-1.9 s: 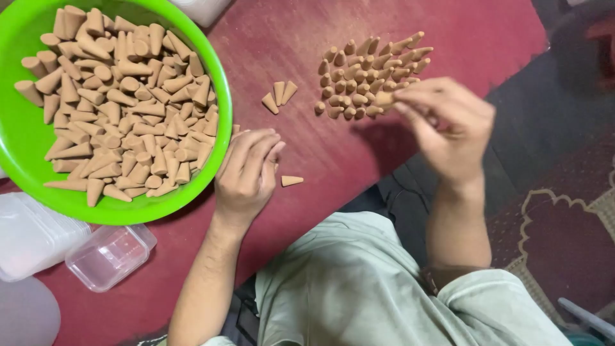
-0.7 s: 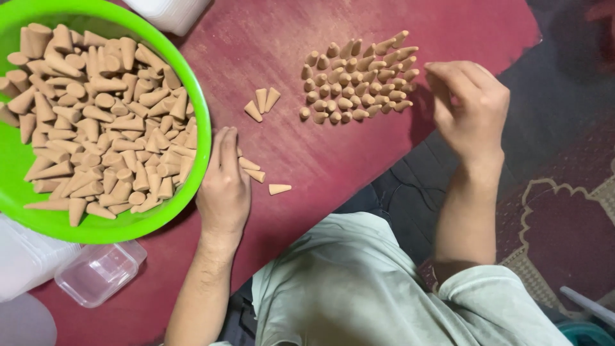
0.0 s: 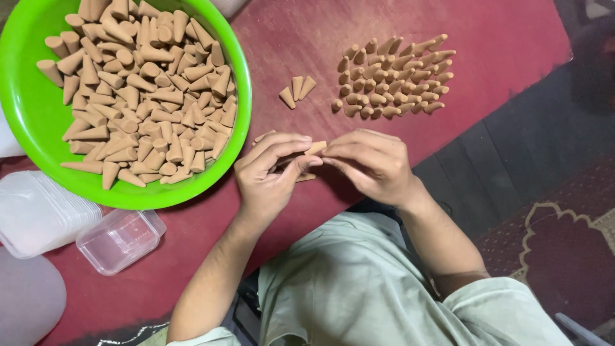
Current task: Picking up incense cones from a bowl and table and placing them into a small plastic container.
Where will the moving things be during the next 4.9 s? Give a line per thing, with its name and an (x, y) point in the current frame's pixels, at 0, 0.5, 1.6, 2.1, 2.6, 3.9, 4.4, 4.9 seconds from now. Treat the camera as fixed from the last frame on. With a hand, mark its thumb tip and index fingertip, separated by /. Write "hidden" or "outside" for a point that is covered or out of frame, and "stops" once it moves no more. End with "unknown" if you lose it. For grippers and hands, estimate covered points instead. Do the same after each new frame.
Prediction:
tan incense cone: (315, 148) (334, 55) (329, 57) stops
tan incense cone: (287, 97) (287, 97) (288, 98) (309, 129) (310, 138) (303, 125) (331, 74) hidden
tan incense cone: (307, 86) (307, 86) hidden hidden (364, 82) hidden hidden hidden
tan incense cone: (297, 87) (297, 87) (297, 87) (297, 87) (297, 87) (297, 87) (297, 87) (309, 83)
left hand: (321, 154)/(310, 146) (288, 134)/(294, 127) (285, 128)/(284, 114) (307, 145)/(300, 126) (310, 141)/(310, 137) (304, 136)/(292, 129) (293, 130)/(290, 125) (276, 127)/(279, 123)
right hand: (325, 154)/(322, 154) (340, 57)/(342, 55) (300, 96)/(302, 88) (306, 138)/(303, 125) (359, 85)/(365, 76) (320, 119)/(320, 121) (349, 73)/(344, 72) (287, 115)/(281, 108)

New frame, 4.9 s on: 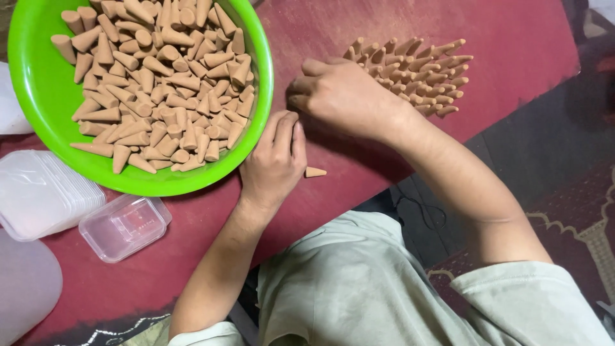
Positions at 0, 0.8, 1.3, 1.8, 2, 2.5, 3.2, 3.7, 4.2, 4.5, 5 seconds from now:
tan incense cone: (315, 172) (315, 172) (315, 172) (315, 172) (315, 172) (315, 172) (315, 172) (308, 173) (475, 95) (497, 50) (472, 52)
tan incense cone: (319, 84) (348, 72) (351, 71) (353, 70) (353, 70) (353, 70) (353, 70) (353, 70) hidden hidden hidden
tan incense cone: hidden hidden (297, 129) (297, 125) (293, 125) (353, 99) (340, 93) stops
tan incense cone: hidden hidden hidden hidden hidden hidden (300, 120) (319, 107) (335, 70) (334, 68) (327, 72)
left hand: (293, 119)/(296, 116) (287, 152)/(285, 131) (290, 140)/(302, 122) (295, 137)/(301, 117) (290, 132)/(295, 115) (298, 128)/(288, 119) (299, 121)/(299, 114) (312, 116)/(323, 108) (337, 73)/(332, 77) (336, 70)/(331, 71) (296, 156)/(289, 131)
right hand: (301, 109)/(296, 102) (347, 78)/(353, 85) (335, 90)/(339, 84) (307, 130)/(310, 125) (306, 133)/(310, 127) (357, 95)/(358, 89) (354, 105)/(354, 104) (317, 176)/(317, 173) (481, 100)/(495, 97) (502, 46)/(503, 49) (481, 55)/(503, 26)

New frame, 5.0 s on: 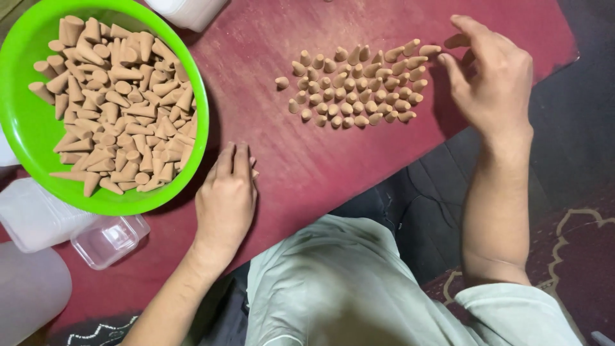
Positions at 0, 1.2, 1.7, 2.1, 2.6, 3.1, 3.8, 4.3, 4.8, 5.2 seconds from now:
small clear plastic container: (110, 239) (110, 239) (110, 239) (110, 239) (110, 239) (110, 239) (112, 229) (138, 259) (169, 292) (168, 275)
tan incense cone: (254, 174) (253, 189) (381, 59) (384, 35) hidden hidden hidden hidden hidden hidden
left hand: (252, 168)/(243, 145) (246, 191)/(243, 188) (282, 93)/(281, 88) (288, 99)/(282, 89) (277, 102)/(282, 85) (203, 216)/(200, 209) (135, 251)/(53, 271) (138, 283)/outside (170, 328)/outside (162, 327)/outside
right hand: (440, 50)/(455, 19) (252, 197)/(248, 187) (395, 55)/(396, 54) (390, 27)/(390, 27) (398, 30)/(384, 35) (365, 62)/(359, 63) (243, 218)/(231, 223) (245, 203)/(239, 207) (257, 191)/(253, 194) (239, 246)/(210, 252)

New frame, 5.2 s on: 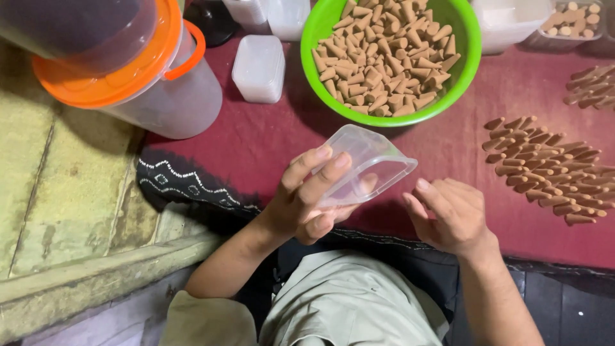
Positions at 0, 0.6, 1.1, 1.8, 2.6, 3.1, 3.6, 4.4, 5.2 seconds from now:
small clear plastic container: (363, 168) (389, 96) (394, 27) (424, 132) (419, 98) (417, 98) (421, 169) (419, 191) (435, 188)
left hand: (366, 191)/(337, 223) (404, 128)/(432, 145) (405, 49)/(431, 23) (413, 132)/(453, 137) (335, 109)/(346, 110) (335, 111)/(345, 110) (371, 172)/(396, 159) (416, 217)/(433, 166) (442, 208)/(464, 157)
right hand: (411, 195)/(417, 176) (384, 152)/(389, 108) (384, 117)/(383, 82) (422, 155)/(460, 78) (416, 124)/(436, 84) (414, 126)/(431, 83) (435, 175)/(426, 152) (462, 204)/(468, 183) (494, 198)/(492, 190)

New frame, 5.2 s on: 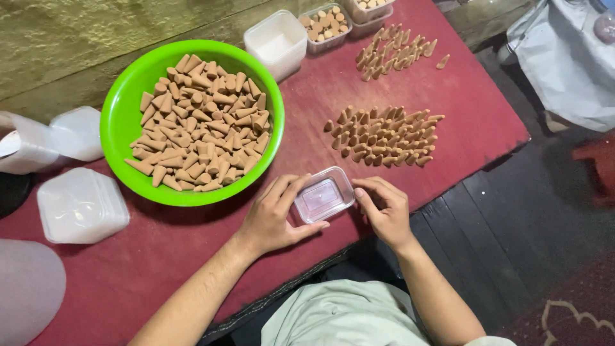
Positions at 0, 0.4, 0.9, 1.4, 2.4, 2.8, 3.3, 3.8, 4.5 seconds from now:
tan incense cone: (346, 152) (346, 152) (344, 151) (331, 181) stops
tan incense cone: hidden hidden hidden hidden (387, 159) (387, 159) (380, 158) (332, 185) hidden
right hand: (358, 188)/(353, 183) (356, 153)/(353, 145) (354, 153)/(349, 152) (342, 183)/(335, 184) (356, 179)/(348, 180) (390, 159)/(391, 153) (385, 159)/(381, 158) (345, 185)/(338, 189) (335, 184)/(324, 187)

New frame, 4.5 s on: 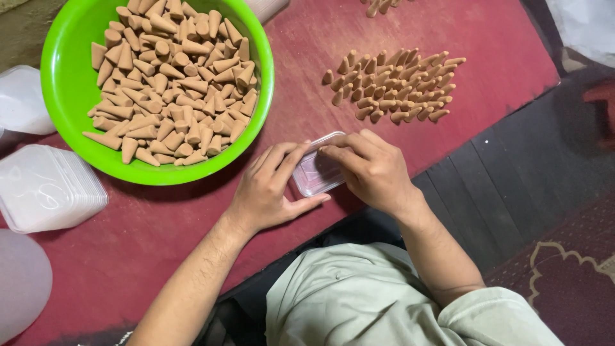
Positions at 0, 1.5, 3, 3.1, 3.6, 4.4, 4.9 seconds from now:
tan incense cone: (376, 116) (311, 153) stops
tan incense cone: (363, 113) (363, 113) (332, 157) (312, 163) (307, 162) (301, 161) (301, 161)
tan incense cone: hidden hidden (357, 106) (357, 106) (357, 106) (360, 105) (300, 174)
right hand: (339, 148)/(326, 153) (321, 153)/(319, 159) (350, 154)/(343, 160) (327, 160)/(321, 166) (320, 153)/(307, 158) (368, 105)/(368, 102) (313, 170)/(310, 172)

